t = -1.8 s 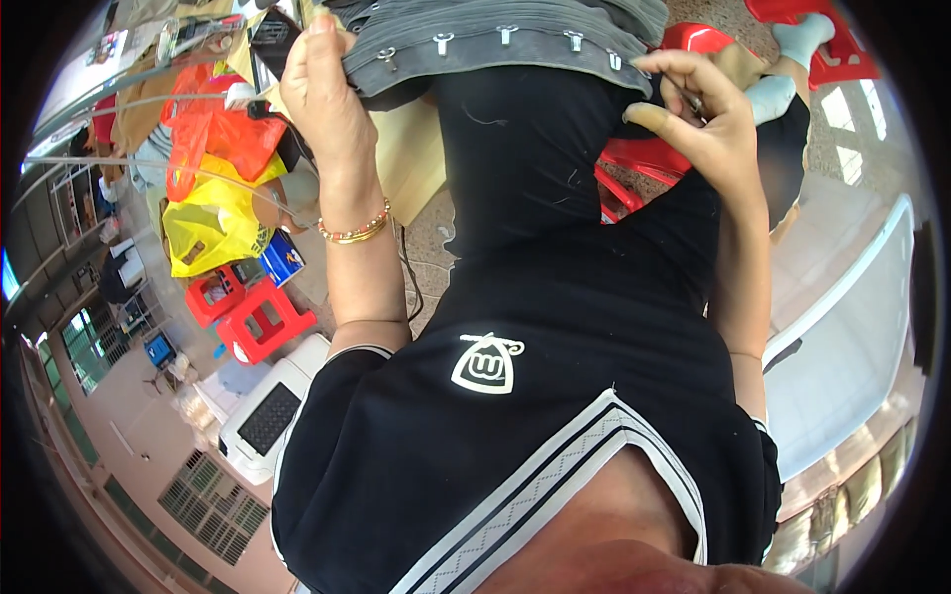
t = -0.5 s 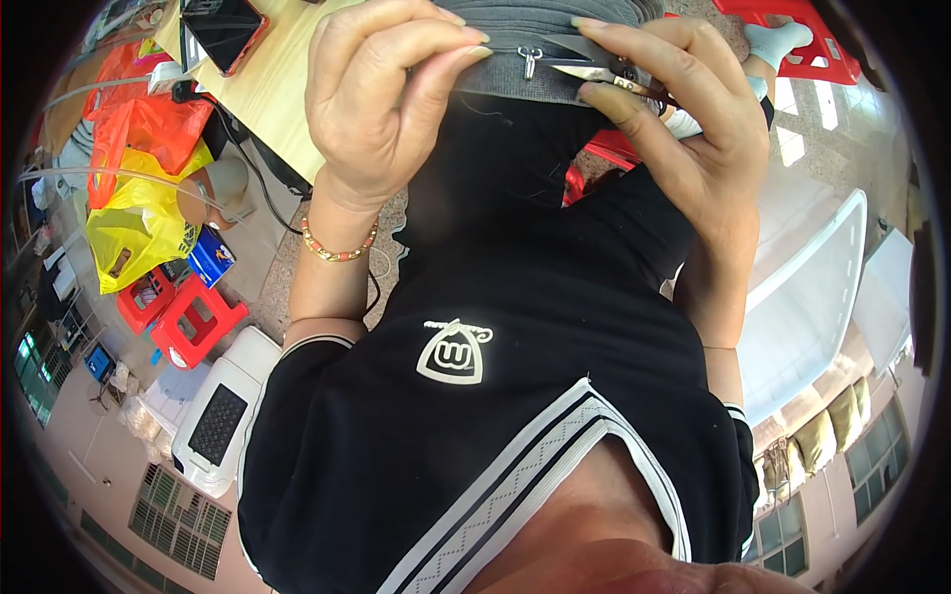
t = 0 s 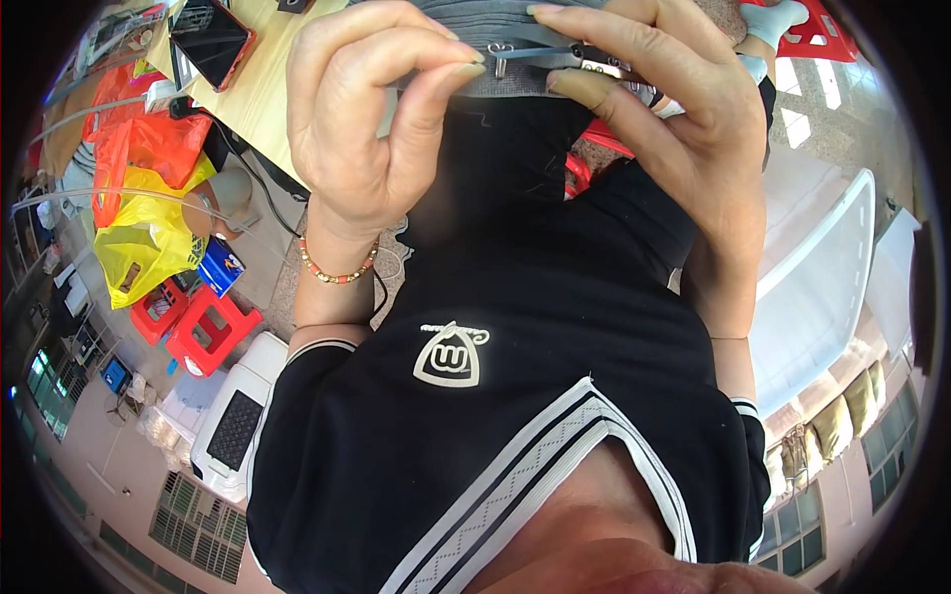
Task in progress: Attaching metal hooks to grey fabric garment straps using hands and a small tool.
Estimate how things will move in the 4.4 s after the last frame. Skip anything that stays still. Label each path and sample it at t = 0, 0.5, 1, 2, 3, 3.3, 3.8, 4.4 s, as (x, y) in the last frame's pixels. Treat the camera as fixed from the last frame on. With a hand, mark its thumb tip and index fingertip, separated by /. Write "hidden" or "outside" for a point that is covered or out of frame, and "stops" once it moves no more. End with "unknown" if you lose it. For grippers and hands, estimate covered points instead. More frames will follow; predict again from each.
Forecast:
grey ribbed garment with metal hooks: (502, 33) (488, 31) (540, 31) (575, 32) (560, 36) (579, 47) (556, 36) (591, 43)
small metal thread snips: (576, 58) (560, 59) (697, 68) (633, 88) (601, 76) (673, 75) (620, 86) (709, 101)
left hand: (450, 59)/(441, 46) (448, 52)/(450, 36) (525, 115)/(482, 89) (538, 28)/(537, 16) (523, 15)/(531, 10) (517, 17)/(527, 8) (512, 9)/outside (531, 49)/(509, 78)
right hand: (565, 104)/(545, 11) (556, 93)/(534, 19) (634, 71)/(645, 9) (617, 104)/(625, 40) (576, 78)/(579, 25) (640, 77)/(647, 29) (603, 100)/(606, 34) (656, 68)/(661, 27)

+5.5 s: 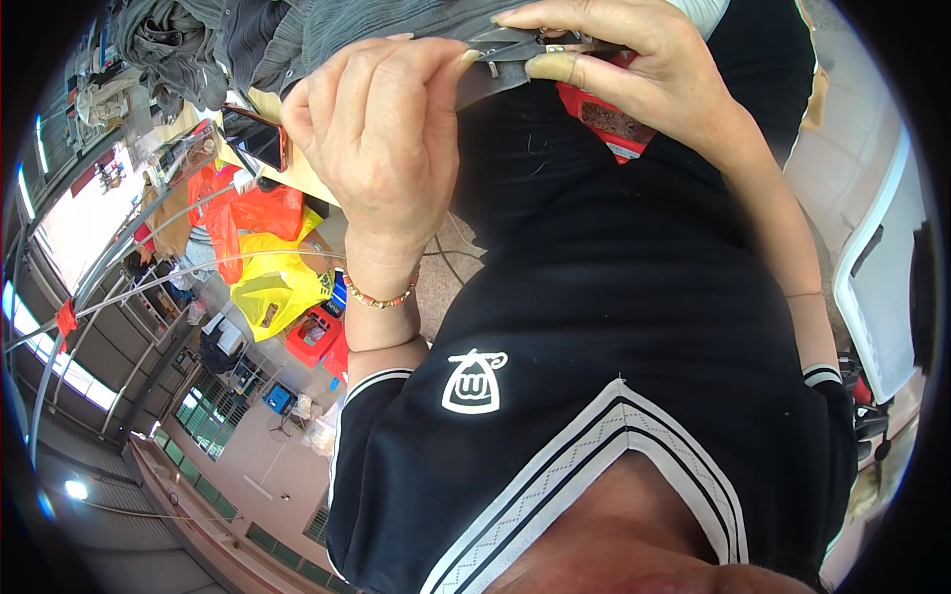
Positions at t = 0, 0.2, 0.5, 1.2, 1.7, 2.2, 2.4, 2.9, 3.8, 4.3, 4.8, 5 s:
grey ribbed garment with metal hooks: (438, 24) (440, 23) (448, 21) (429, 66) (419, 84) (444, 63) (446, 40) (438, 21) (353, 54) (352, 55) (362, 54) (362, 54)
small metal thread snips: (538, 42) (541, 49) (542, 58) (579, 20) (542, 3) hidden hidden hidden (439, 45) (439, 43) outside outside
left hand: (457, 59)/(450, 48) (459, 53)/(448, 46) (461, 46)/(450, 40) (302, 53)/(290, 54) (326, 126)/(293, 116) (400, 119)/(370, 98) (403, 106)/(373, 78) (383, 89)/(368, 57) (367, 83)/(345, 76) (365, 87)/(345, 85) (429, 130)/(382, 123) (426, 85)/(385, 59)
right hand: (545, 70)/(512, 15) (544, 70)/(509, 20) (539, 78)/(505, 28) (540, 58)/outside (508, 43)/outside outside outside outside (447, 77)/(390, 19) (443, 64)/(396, 20) (466, 22)/outside (498, 26)/outside

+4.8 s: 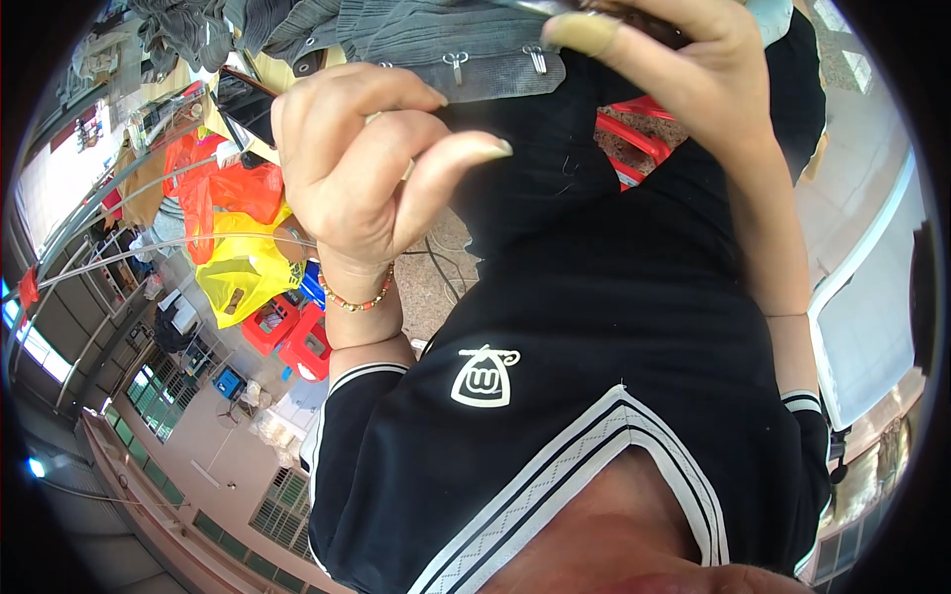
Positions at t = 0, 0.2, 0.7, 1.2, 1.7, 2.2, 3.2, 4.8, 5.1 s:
grey ribbed garment with metal hooks: (438, 36) (438, 36) (501, 21) (533, 64) (536, 74) (497, 41) outside outside outside
small metal thread snips: (594, 12) (633, 18) (597, 50) (611, 57) (604, 58) (655, 41) outside hidden hidden
left hand: (481, 135)/(438, 118) (489, 87)/(464, 49) (479, 50)/(486, 37) (506, 29)/(505, 16) (506, 16)/(508, 6) outside outside outside outside/(432, 0)
right hand: (561, 37)/outside (589, 51)/outside (586, 84)/(565, 15) (596, 88)/(571, 23) (586, 88)/(558, 32) (611, 75)/(597, 17) outside unknown

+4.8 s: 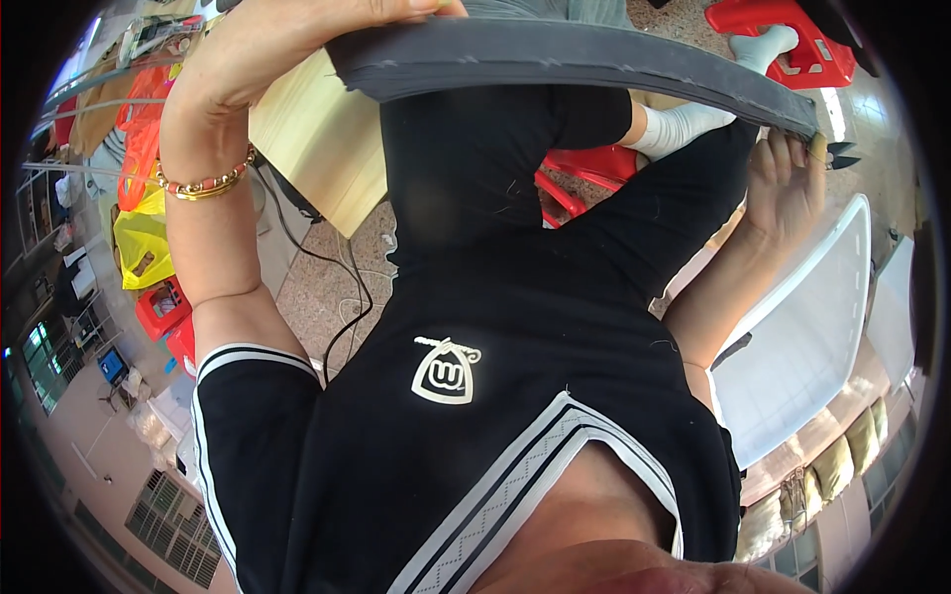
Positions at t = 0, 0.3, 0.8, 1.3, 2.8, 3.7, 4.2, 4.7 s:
grey ribbed garment with metal hooks: (565, 52) (549, 51) (526, 47) (493, 46) (448, 48) (521, 8) outside (722, 91)
small metal thread snips: (837, 154) (826, 164) (772, 120) (693, 59) (656, 45) (745, 95) (701, 21) (786, 173)
left hand: outside/(459, 16) (436, 0)/(458, 21) (392, 19)/(417, 8) (357, 65)/(374, 48) (298, 73)/(317, 56) (416, 21)/outside (706, 49)/(753, 13) (716, 80)/(709, 80)
right hand: (821, 142)/(811, 144) (812, 153)/(801, 149) (755, 111)/(750, 113) (687, 74)/(689, 44) (613, 84)/(631, 72) (716, 92)/(720, 89) (727, 27)/outside (780, 160)/(770, 171)

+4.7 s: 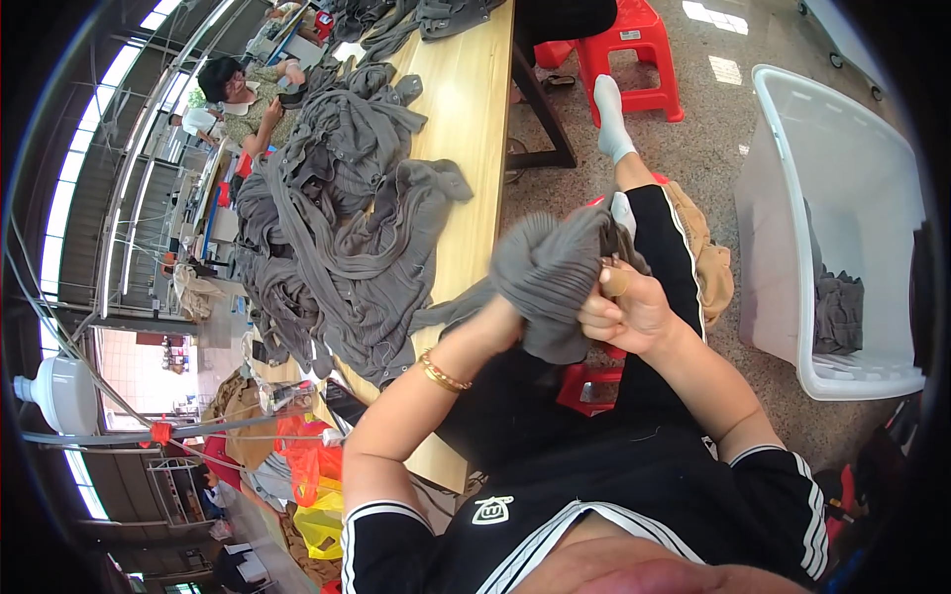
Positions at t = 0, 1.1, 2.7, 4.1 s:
grey ribbed garment with metal hooks: (550, 275) (352, 50) hidden hidden
left hand: (550, 266)/(567, 253) (242, 7)/outside (605, 190)/(642, 202) (535, 466)/(545, 507)
right hand: (597, 270)/(601, 284) (678, 297)/(668, 298) outside unknown

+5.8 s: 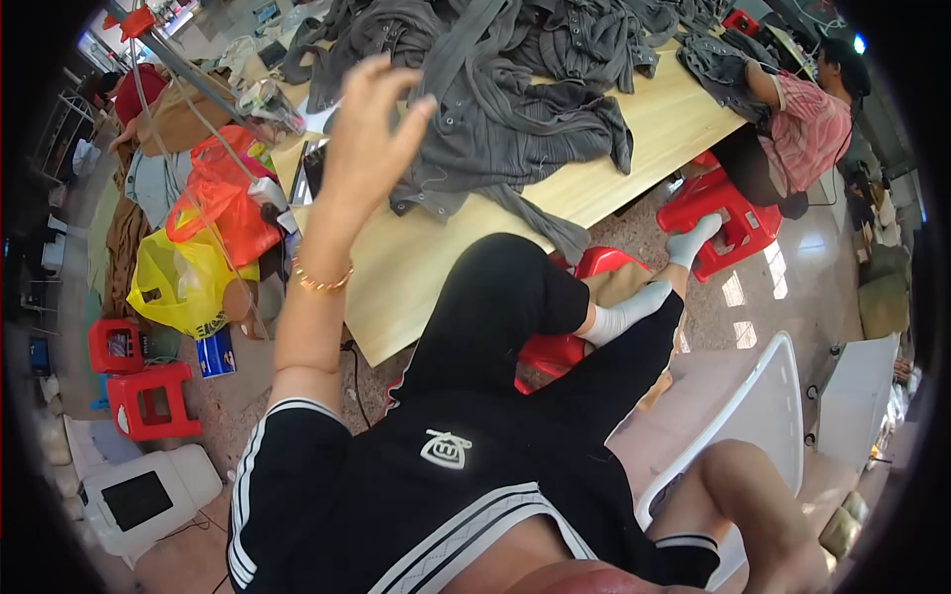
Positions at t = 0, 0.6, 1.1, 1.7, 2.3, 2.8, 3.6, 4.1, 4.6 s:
small metal thread snips: hidden (615, 249) (581, 207) (620, 274) (663, 216) (679, 90) (569, 178) (596, 151) (634, 112)
grey ribbed garment with metal hooks: (505, 148) (517, 138) (535, 152) (497, 124) (499, 118) (495, 102) (453, 218) (444, 223) (493, 201)
left hand: (421, 104)/(410, 78) (437, 163)/(445, 169) (466, 158)/(475, 120) (600, 148)/(615, 138) (619, 160)/(630, 162) (329, 82)/(369, 47) (370, 298)/(420, 284) (389, 210)/(415, 178) (503, 154)/(527, 113)
right hand: (817, 500)/(815, 482) (588, 253)/(580, 233) (543, 207)/(540, 181) (601, 270)/(591, 258) (631, 213)/(655, 184) (631, 79)/(596, 97) (544, 178)/(542, 190) (494, 214)/(509, 227) (599, 123)/(593, 141)

